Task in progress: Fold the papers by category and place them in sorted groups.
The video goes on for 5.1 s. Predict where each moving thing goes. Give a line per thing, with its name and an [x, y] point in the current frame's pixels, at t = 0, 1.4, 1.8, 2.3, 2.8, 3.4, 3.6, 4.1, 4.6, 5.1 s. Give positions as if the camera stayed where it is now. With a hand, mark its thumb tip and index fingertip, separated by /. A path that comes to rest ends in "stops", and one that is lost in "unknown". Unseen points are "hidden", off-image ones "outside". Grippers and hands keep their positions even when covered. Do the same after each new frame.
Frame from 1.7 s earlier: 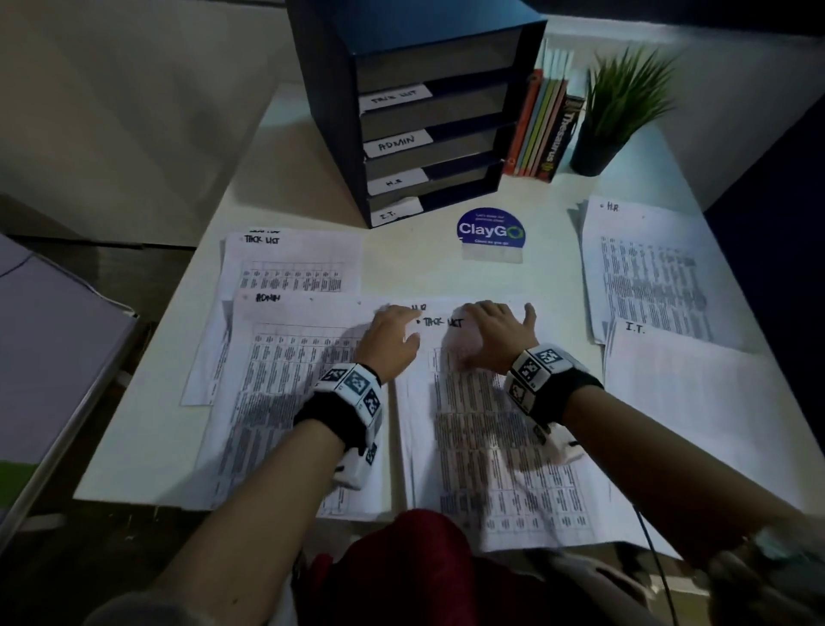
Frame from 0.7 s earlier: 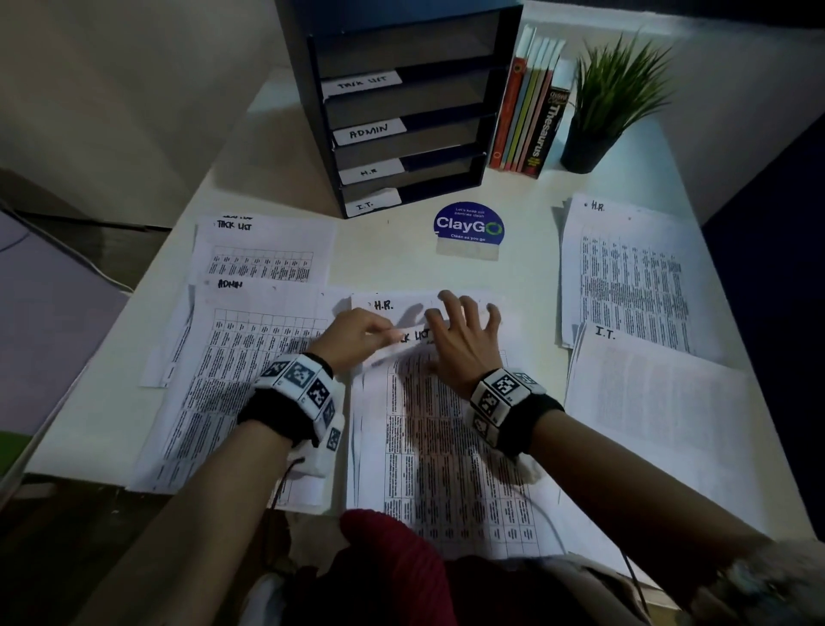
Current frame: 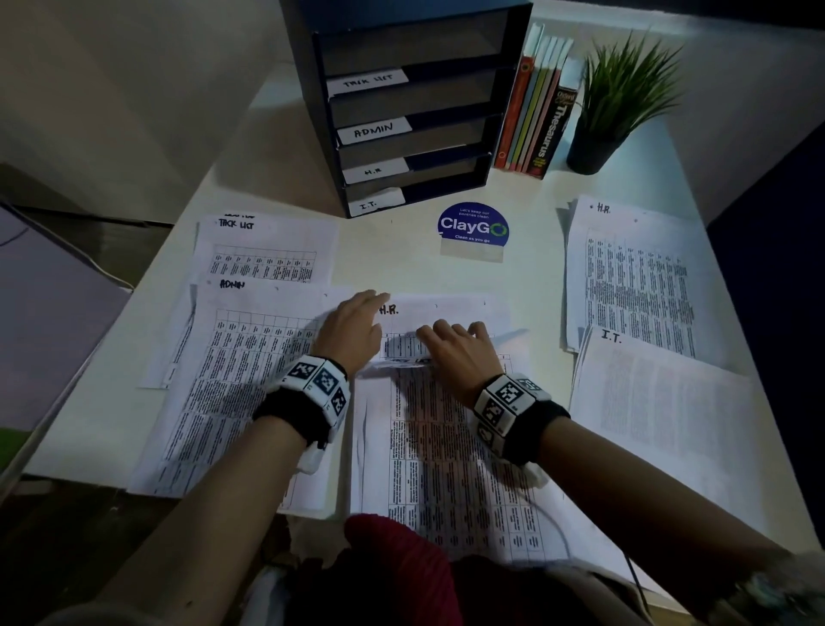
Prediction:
printed sheets marked H.R.: [415, 314] hidden hidden [416, 311] [402, 195] [366, 119] [347, 118] [341, 138] [467, 137] [528, 212]
printed sheets marked TASK LIST: [454, 445] [453, 443] [447, 440] [453, 436] [449, 426] stops
left hand: [375, 320]/[384, 285] [381, 324]/[378, 330] [351, 285]/[369, 294] [380, 330]/[374, 333] [315, 124]/[329, 133] [286, 323]/[269, 249] [265, 351]/[263, 279] [266, 344]/[255, 281] [305, 226]/[339, 243] [454, 258]/[457, 243]
right hand: [428, 351]/[416, 325] [426, 353]/[408, 302] [408, 352]/[412, 304] [406, 337]/[409, 324] [434, 332]/[424, 306] [441, 192]/[423, 190] [406, 189]/[402, 190] [393, 200]/[388, 192] [503, 214]/[498, 198] [602, 331]/[609, 329]

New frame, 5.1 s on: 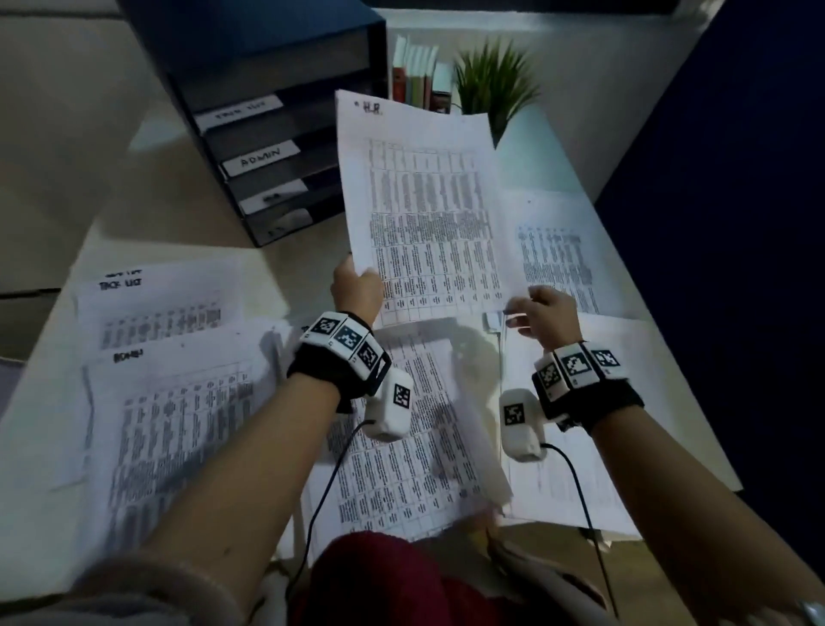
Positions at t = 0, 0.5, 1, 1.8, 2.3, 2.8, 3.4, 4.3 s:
printed sheets marked H.R.: [425, 213] [516, 287] [494, 242] [540, 253] stops
left hand: [365, 269]/[367, 254] [463, 317]/[459, 305] [452, 281]/[452, 272] [493, 299]/[499, 294] [440, 287]/[433, 280] [298, 357]/[291, 328] [302, 346]/[319, 334] [297, 330]/[297, 340]
right hand: [515, 309]/[518, 306] [568, 333]/[565, 330] [572, 307]/[572, 307] [569, 344]/[542, 325] [532, 329]/[519, 297] [383, 395]/[382, 343] [380, 394]/[373, 341] [377, 402]/[335, 322]

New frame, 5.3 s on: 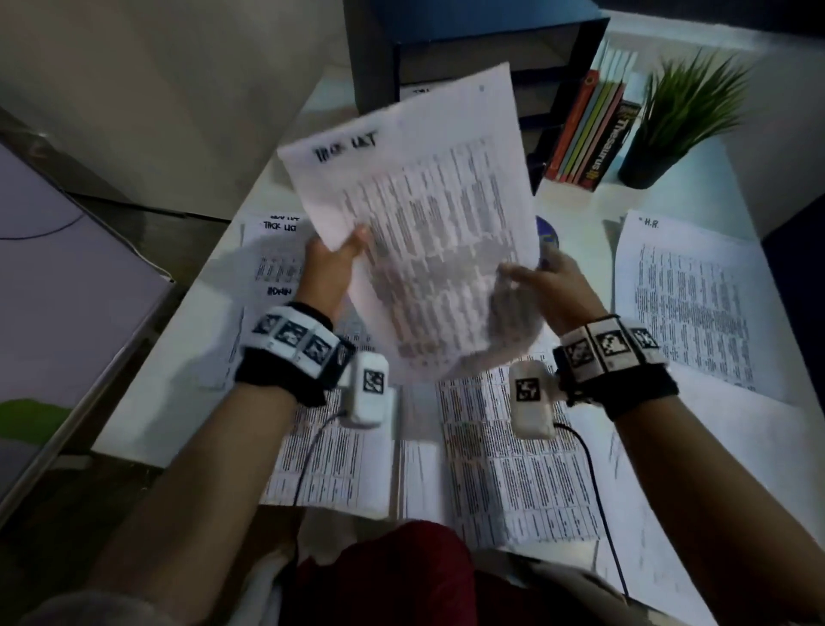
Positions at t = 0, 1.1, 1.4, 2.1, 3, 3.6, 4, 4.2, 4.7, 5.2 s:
printed sheets marked TASK LIST: [425, 232] [308, 239] [300, 252] stops
paper pile marked ADMIN: [329, 432] [260, 358] [266, 361] [305, 380] [305, 380] [305, 380] [305, 380] [305, 380] [305, 380] hidden
printed sheets marked ADMIN: [509, 445] [509, 445] [509, 445] [516, 429] [512, 430] [488, 346] [484, 342] [478, 297] [488, 254] [317, 371]
left hand: [363, 224]/[363, 218] [251, 296]/[239, 299] [260, 301]/[246, 295] [371, 302]/[375, 302] [427, 318]/[431, 321] [438, 299]/[435, 293] [434, 295]/[419, 292] [427, 258]/[411, 261] [295, 327]/[259, 308] [248, 360]/[201, 364]
right hand: [498, 269]/[507, 251] [374, 290]/[365, 287] [376, 310]/[362, 314] [468, 368]/[466, 312] [485, 370]/[479, 355] [562, 274]/[587, 251] [537, 339]/[555, 341] [556, 362]/[557, 363] [549, 334]/[546, 332] [386, 386]/[386, 385]

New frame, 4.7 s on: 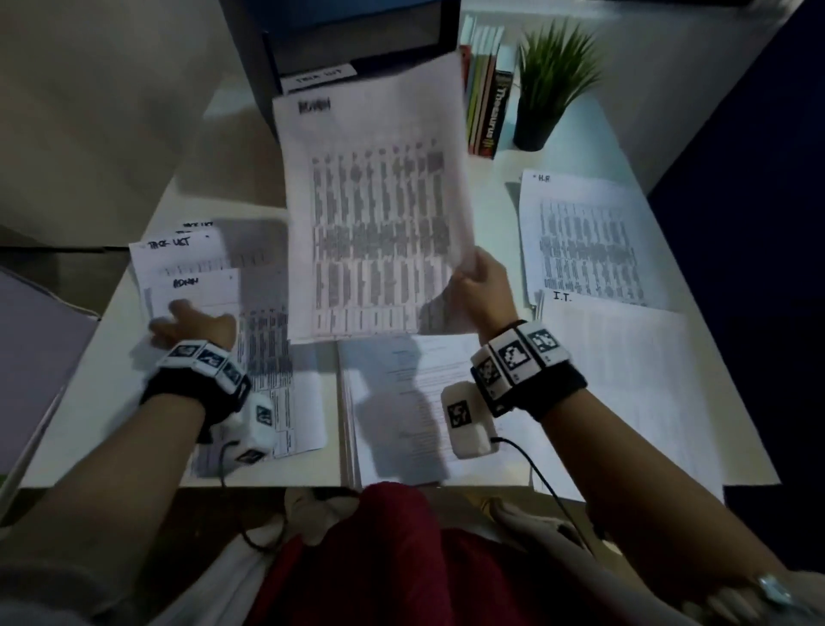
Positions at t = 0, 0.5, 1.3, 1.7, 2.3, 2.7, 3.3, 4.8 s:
printed sheets marked ADMIN: [376, 213] [245, 357] [223, 366] stops
text sheet marked I.T.: [425, 394] [425, 394] [425, 394] [397, 354] [402, 356] [405, 362] [412, 365] [412, 368]
left hand: [222, 324]/[182, 312] [180, 366]/[131, 380] [308, 288]/[324, 285] [355, 280]/[366, 289] [343, 300]/[353, 278] [344, 295]/[349, 277] [342, 280]/[338, 307] [370, 316]/[366, 305]
right hand: [452, 280]/[447, 278] [319, 361]/[321, 362] [396, 319]/[398, 283] [401, 337]/[389, 276] [399, 327]/[385, 277] [399, 336]/[382, 266] [411, 352]/[395, 307] [411, 310]/[401, 314]

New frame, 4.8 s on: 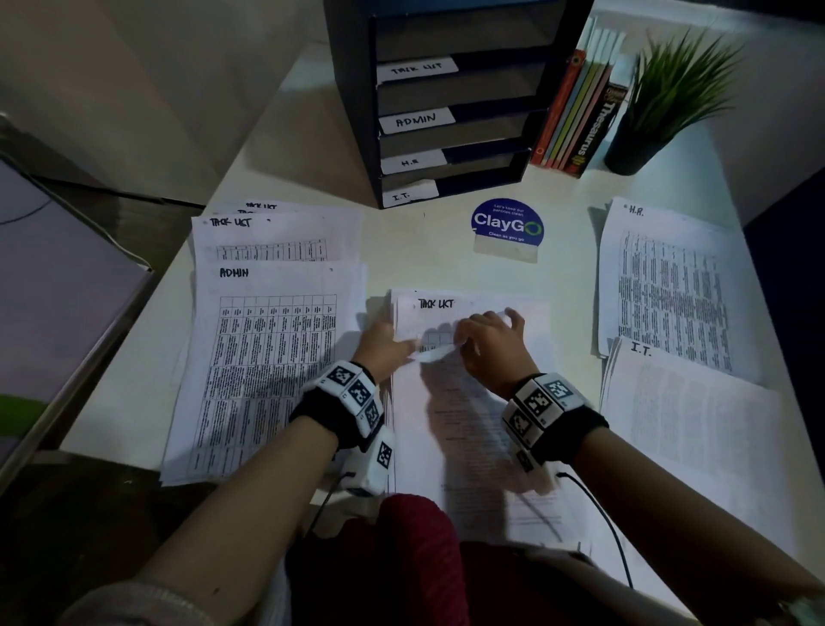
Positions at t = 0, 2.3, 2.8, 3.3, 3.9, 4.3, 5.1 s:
printed sheets marked ADMIN: [268, 368] [233, 367] [255, 385] [258, 359] stops
text sheet marked I.T.: [480, 432] [441, 400] [441, 400] [463, 426] [471, 442] stops
printed sheets marked TASK LIST: [445, 312] hidden [277, 231] stops
bunch of printed sheets marked H.R.: hidden hidden hidden [432, 304] [432, 304] [435, 314] [450, 326]
left hand: [424, 338]/[420, 323] [218, 287]/[213, 279] [242, 289]/[239, 253] [382, 310]/[388, 310] [401, 332]/[413, 313] [399, 311]/[416, 294] [427, 297]/[434, 333]

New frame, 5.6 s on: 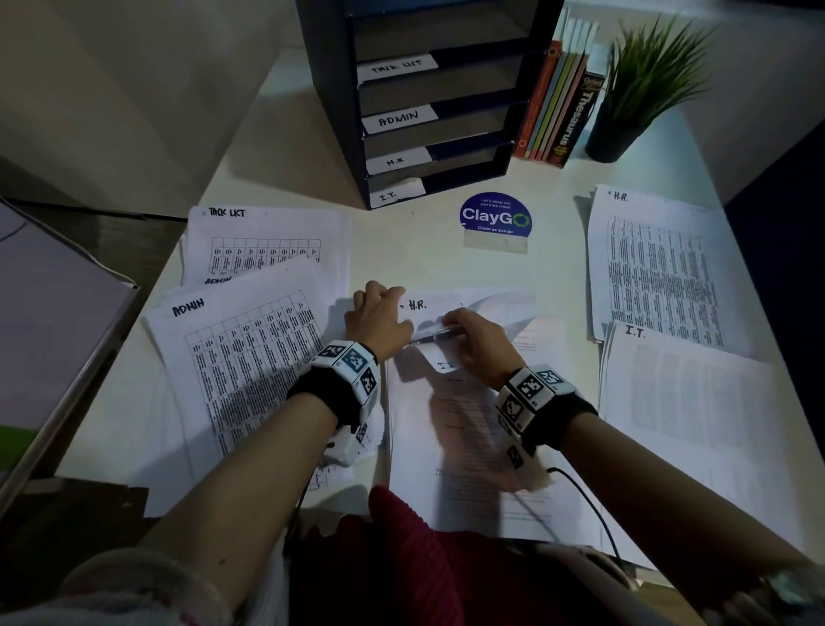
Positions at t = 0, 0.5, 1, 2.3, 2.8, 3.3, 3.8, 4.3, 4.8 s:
text sheet marked I.T.: [480, 432] [480, 435] [485, 438] [491, 436] [490, 440] [492, 426] [496, 429] [505, 428] [505, 428]
bunch of printed sheets marked H.R.: [438, 314] [436, 319] [441, 323] [434, 329] [443, 350] [449, 312] [458, 310] [464, 180] [577, 171]
left hand: [404, 319]/[401, 287] [430, 313]/[401, 341] [421, 302]/[408, 296] [418, 311]/[410, 317] [406, 292]/[408, 316] [444, 294]/[435, 306] [444, 340]/[436, 343] [404, 107]/[408, 122] [524, 136]/[517, 134]
right hand: [455, 345]/[444, 325] [451, 344]/[445, 336] [450, 365]/[449, 351] [455, 360]/[445, 346] [467, 364]/[443, 343] [451, 309]/[450, 291] [501, 327]/[480, 313] [492, 327]/[494, 295] [617, 260]/[621, 262]

